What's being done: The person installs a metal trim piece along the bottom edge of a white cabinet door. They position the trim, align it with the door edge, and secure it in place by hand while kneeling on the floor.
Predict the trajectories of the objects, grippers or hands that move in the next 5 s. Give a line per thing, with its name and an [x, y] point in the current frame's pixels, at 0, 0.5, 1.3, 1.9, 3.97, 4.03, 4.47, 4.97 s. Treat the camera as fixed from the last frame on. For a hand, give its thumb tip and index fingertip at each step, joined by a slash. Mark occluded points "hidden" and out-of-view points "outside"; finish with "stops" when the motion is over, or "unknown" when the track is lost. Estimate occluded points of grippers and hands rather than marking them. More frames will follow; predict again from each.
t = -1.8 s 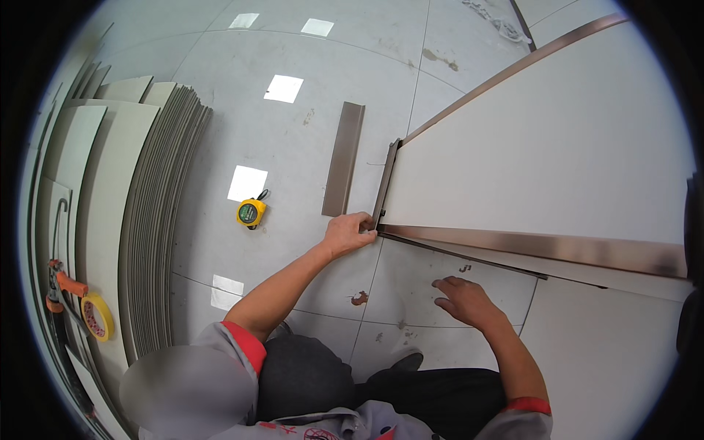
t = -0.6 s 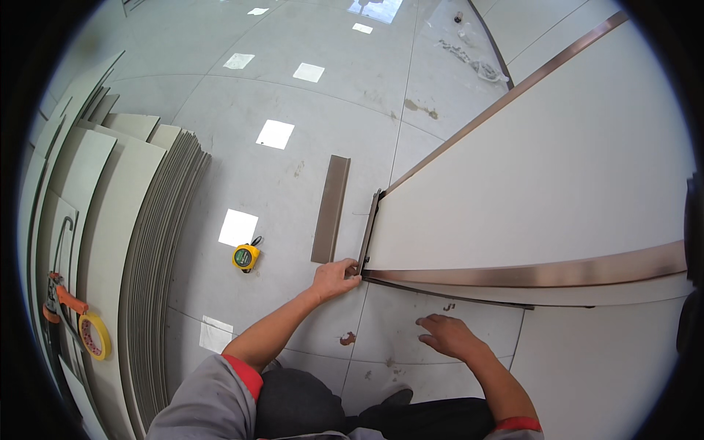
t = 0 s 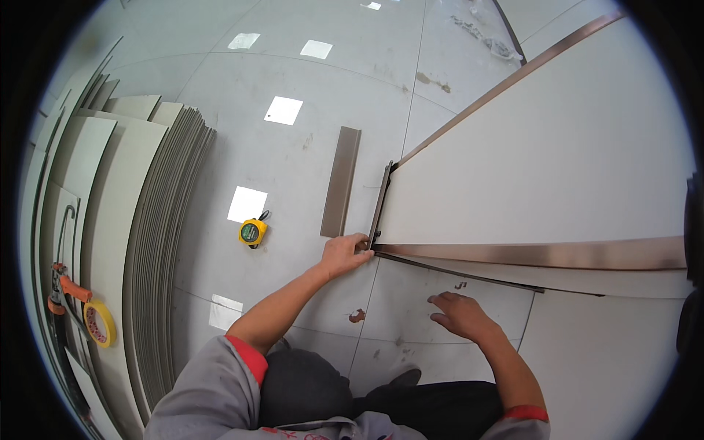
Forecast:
short brown metal trim piece with black adhesive blobs: [381, 206] [380, 204] [379, 210] [377, 211] [328, 198] [324, 201] [324, 248] [109, 358]
left hand: [370, 253]/[366, 240] [369, 250]/[363, 247] [381, 201]/[374, 210] [374, 198]/[369, 202] [316, 182]/[319, 190] [311, 184]/[315, 193] [306, 229]/[311, 242] [78, 343]/[105, 362]
right hand: [435, 318]/[433, 300] [434, 318]/[433, 301] [440, 318]/[438, 302] [440, 316]/[438, 300] [410, 383]/[395, 370] [406, 391]/[393, 380] [398, 435]/[395, 425] outside

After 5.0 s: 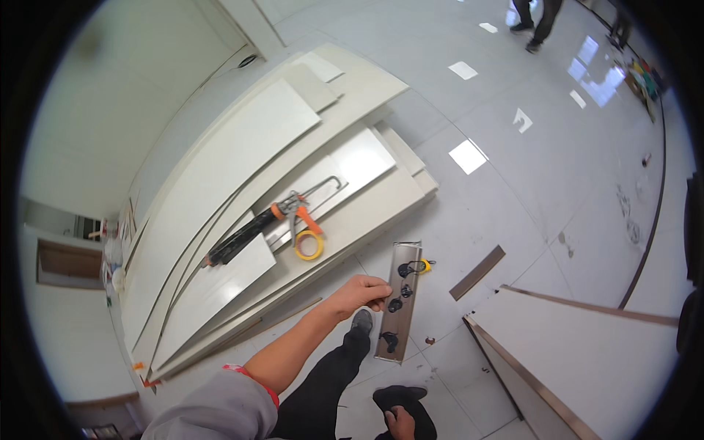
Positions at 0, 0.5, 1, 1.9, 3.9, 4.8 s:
short brown metal trim piece with black adhesive blobs: [399, 301] [239, 269] [293, 127] outside outside outside
left hand: [386, 290]/[387, 298] [221, 262]/[229, 269] [268, 118]/[276, 125] outside outside outside
right hand: [387, 414]/[393, 411] [455, 395]/[460, 393] [517, 241]/[518, 244] [629, 129]/[627, 135] outside outside

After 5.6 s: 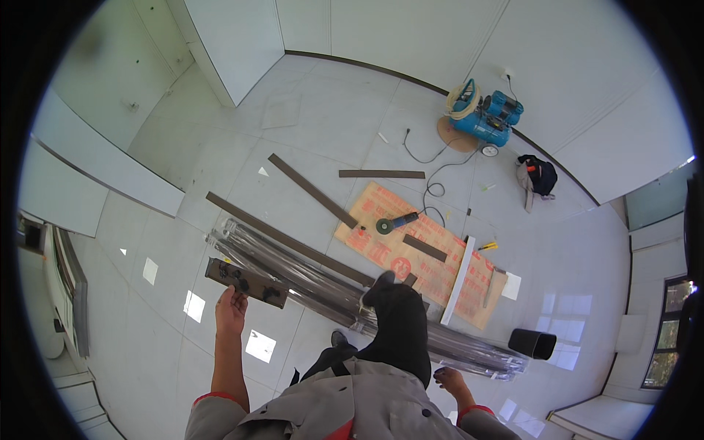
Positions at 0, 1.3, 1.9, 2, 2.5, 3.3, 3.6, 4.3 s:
short brown metal trim piece with black adhesive blobs: [248, 283] [305, 99] [310, 136] [307, 139] [280, 125] [256, 93] [258, 94] [262, 101]
small white strip: [383, 137] [383, 137] [384, 136] [383, 136] [338, 88] [282, 63] [281, 64] [277, 75]
left hand: [231, 286]/[236, 287] [295, 100]/[298, 103] [303, 139]/[306, 139] [301, 143]/[304, 143] [274, 130]/[278, 130] [251, 99]/[254, 99] [255, 100]/[257, 100] [262, 107]/[263, 107]
right hand: [437, 373]/[437, 373] [439, 129]/[441, 130] [386, 140]/[387, 135] [386, 140]/[387, 135] [344, 90]/[343, 90] [284, 61]/[280, 60] [283, 62]/[278, 62] [280, 71]/[276, 71]

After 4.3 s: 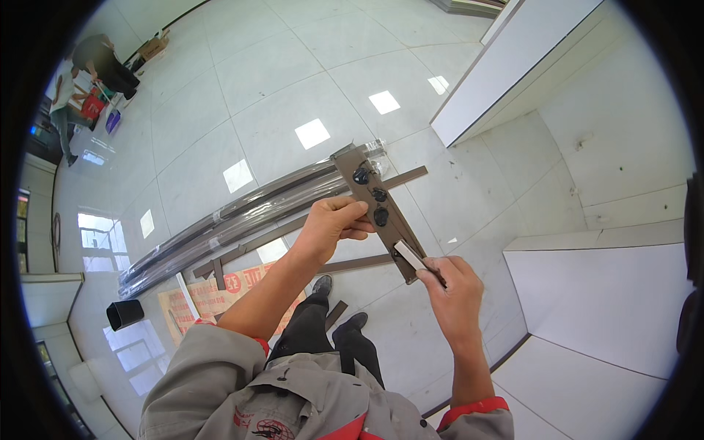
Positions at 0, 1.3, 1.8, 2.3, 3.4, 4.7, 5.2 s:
short brown metal trim piece with black adhesive blobs: [381, 213] [358, 210] [354, 206] [332, 187] [328, 191] [295, 182] [259, 188]
small white strip: [418, 264] [411, 247] [416, 252] [431, 241] [360, 212] [409, 176] [396, 181]
left hand: [363, 204]/[370, 211] [338, 202]/[341, 213] [332, 198]/[337, 210] [305, 179]/[314, 186] [305, 174]/[312, 184] [274, 174]/[279, 180] [236, 185]/[240, 190]
right hand: [424, 273]/[430, 265] [413, 245]/[412, 243] [420, 247]/[422, 243] [428, 244]/[429, 233] [336, 216]/[335, 201] [392, 166]/[394, 162] [389, 172]/[392, 172]

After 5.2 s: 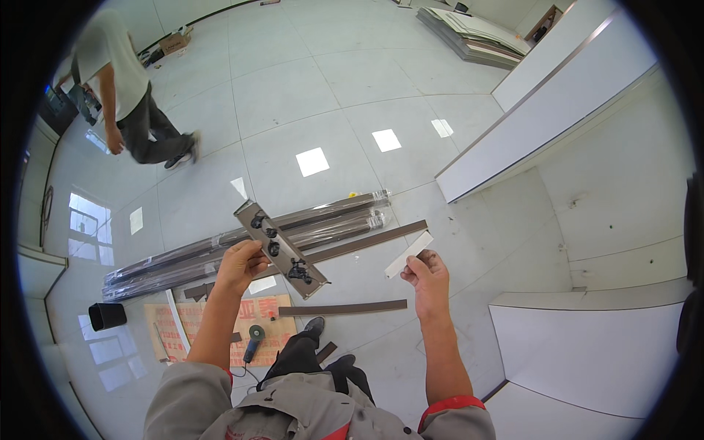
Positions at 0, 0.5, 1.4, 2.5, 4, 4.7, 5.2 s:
short brown metal trim piece with black adhesive blobs: [280, 249] [240, 267] [188, 260] [305, 35] outside outside outside
small white strip: [409, 254] [441, 283] [450, 235] [429, 92] outside outside outside
left hand: [257, 242]/[261, 247] [217, 269]/[219, 273] [170, 273]/[174, 271] [294, 33]/[296, 35] outside outside outside
right hand: [413, 259]/[415, 257] [441, 287]/[443, 286] [453, 236]/[455, 236] [430, 92]/[434, 94] outside outside outside

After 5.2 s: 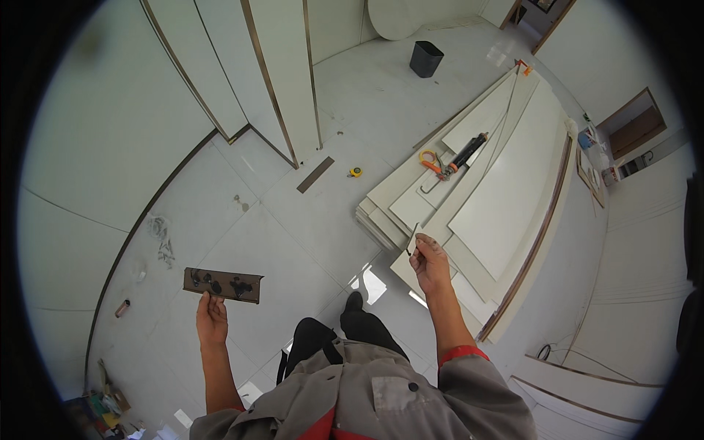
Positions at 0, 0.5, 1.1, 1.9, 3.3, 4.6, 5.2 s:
short brown metal trim piece with black adhesive blobs: [222, 285] [225, 203] [216, 174] [230, 190] [248, 197] stops
small white strip: [415, 239] [388, 159] [366, 129] [335, 150] [325, 160] stops
left hand: [204, 294]/[209, 291] [208, 208]/[212, 209] [202, 174]/[206, 175] [221, 191]/[224, 191] [241, 200]/[243, 199] stops
right hand: [420, 242]/[418, 237] [390, 158]/[391, 160] [367, 126]/[367, 130] [337, 148]/[335, 150] [324, 158]/[324, 160] stops

